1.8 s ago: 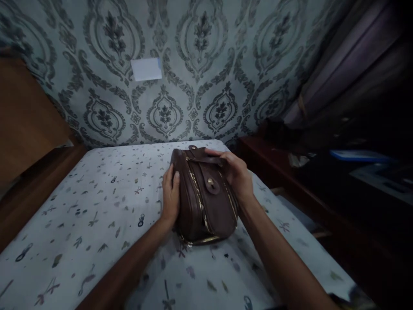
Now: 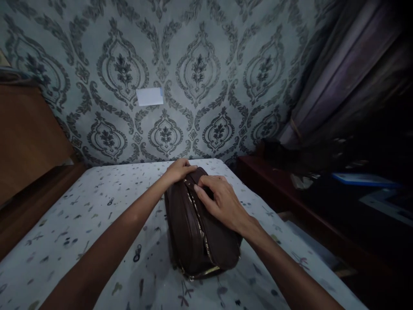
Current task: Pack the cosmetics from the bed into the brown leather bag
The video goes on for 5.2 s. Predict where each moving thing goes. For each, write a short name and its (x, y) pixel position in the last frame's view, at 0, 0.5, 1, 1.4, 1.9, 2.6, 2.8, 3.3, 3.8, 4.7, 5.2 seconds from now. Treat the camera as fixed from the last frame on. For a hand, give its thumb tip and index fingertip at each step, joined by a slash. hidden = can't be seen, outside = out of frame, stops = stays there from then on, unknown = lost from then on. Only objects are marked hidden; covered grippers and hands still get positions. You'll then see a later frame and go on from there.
left hand: (197, 165)/(190, 170) (194, 164)/(191, 168) (193, 165)/(191, 167) (193, 165)/(190, 168) (193, 165)/(189, 167) (193, 166)/(189, 167) (199, 173)/(201, 174) (224, 196)/(204, 199) (214, 186)/(197, 190) (212, 186)/(199, 195) (211, 186)/(198, 193)
right hand: (195, 187)/(199, 195) (193, 187)/(202, 197) (203, 202)/(210, 216) (205, 207)/(211, 222) (206, 213)/(216, 231) (220, 230)/(226, 252) (222, 232)/(224, 251) (218, 236)/(224, 256) (223, 240)/(235, 271) (224, 277)/(218, 267) (224, 282)/(230, 307)

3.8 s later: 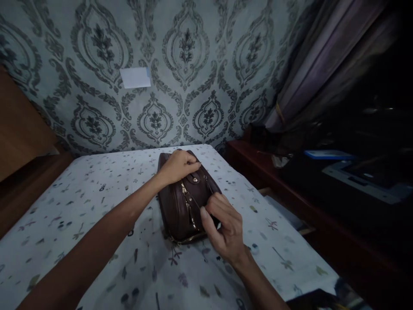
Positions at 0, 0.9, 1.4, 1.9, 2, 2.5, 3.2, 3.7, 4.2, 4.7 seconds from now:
left hand: (199, 164)/(184, 168) (197, 164)/(186, 172) (197, 164)/(184, 171) (202, 166)/(192, 171) (206, 178)/(201, 172) (199, 204)/(198, 202) (188, 215)/(197, 201) (190, 224)/(196, 199) (192, 219)/(196, 202) (191, 219)/(197, 211)
right hand: (204, 206)/(212, 227) (204, 234)/(199, 227) (204, 238)/(208, 255) (193, 236)/(200, 253) (194, 236)/(199, 250) (206, 241)/(208, 252) (208, 244)/(206, 247) (199, 243)/(200, 262) (206, 242)/(200, 238) (216, 258)/(200, 233)

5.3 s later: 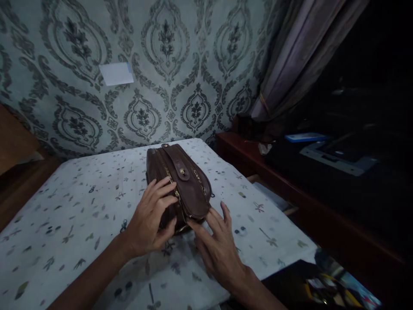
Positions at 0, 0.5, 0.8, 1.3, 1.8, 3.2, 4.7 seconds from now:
left hand: (172, 214)/(179, 201) (180, 205)/(183, 191) (182, 204)/(181, 187) (180, 208)/(180, 184) (170, 198)/(177, 193) (176, 204)/(181, 197) (163, 194)/(178, 182)
right hand: (205, 230)/(185, 219) (195, 225)/(184, 221) (192, 221)/(185, 221) (193, 219)/(193, 235) (186, 220)/(182, 231) (204, 217)/(193, 212) (184, 224)/(186, 237)

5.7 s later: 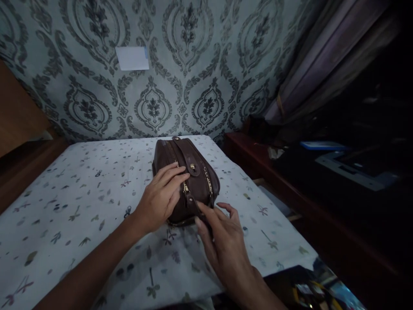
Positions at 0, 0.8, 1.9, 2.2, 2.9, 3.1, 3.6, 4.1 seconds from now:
left hand: (176, 187)/(190, 177) (176, 187)/(191, 177) (187, 191)/(191, 175) (183, 186)/(191, 175) (177, 181)/(189, 173) (176, 183)/(189, 175) (179, 185)/(189, 175) (182, 189)/(189, 175)
right hand: (200, 217)/(193, 209) (202, 217)/(203, 235) (201, 171)/(206, 194) (199, 171)/(202, 193) (198, 205)/(205, 225) (200, 220)/(201, 237) (194, 220)/(195, 229) (199, 204)/(192, 196)

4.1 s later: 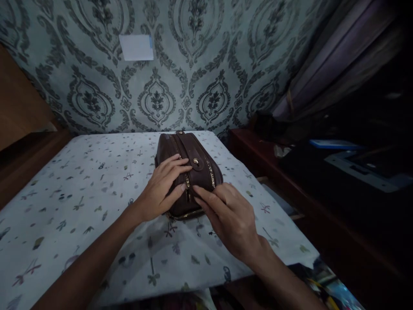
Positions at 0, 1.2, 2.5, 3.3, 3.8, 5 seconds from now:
brown leather bag: (188, 174) (191, 177) (200, 178) (201, 182) (200, 179) (195, 178)
left hand: (185, 184)/(192, 170) (188, 188)/(194, 178) (203, 201)/(204, 201) (204, 192)/(196, 195) (200, 216)/(205, 205) (202, 205)/(204, 202)
right hand: (202, 198)/(195, 191) (219, 219)/(209, 217) (221, 185)/(217, 186) (218, 177)/(210, 183) (223, 213)/(219, 213) (228, 210)/(223, 209)

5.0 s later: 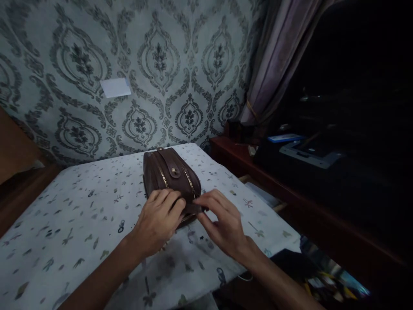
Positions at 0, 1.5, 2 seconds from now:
left hand: (181, 207)/(184, 205) (170, 207)/(177, 203) (149, 184)/(147, 170)
right hand: (200, 206)/(193, 205) (197, 197)/(184, 193) (191, 177)/(187, 170)

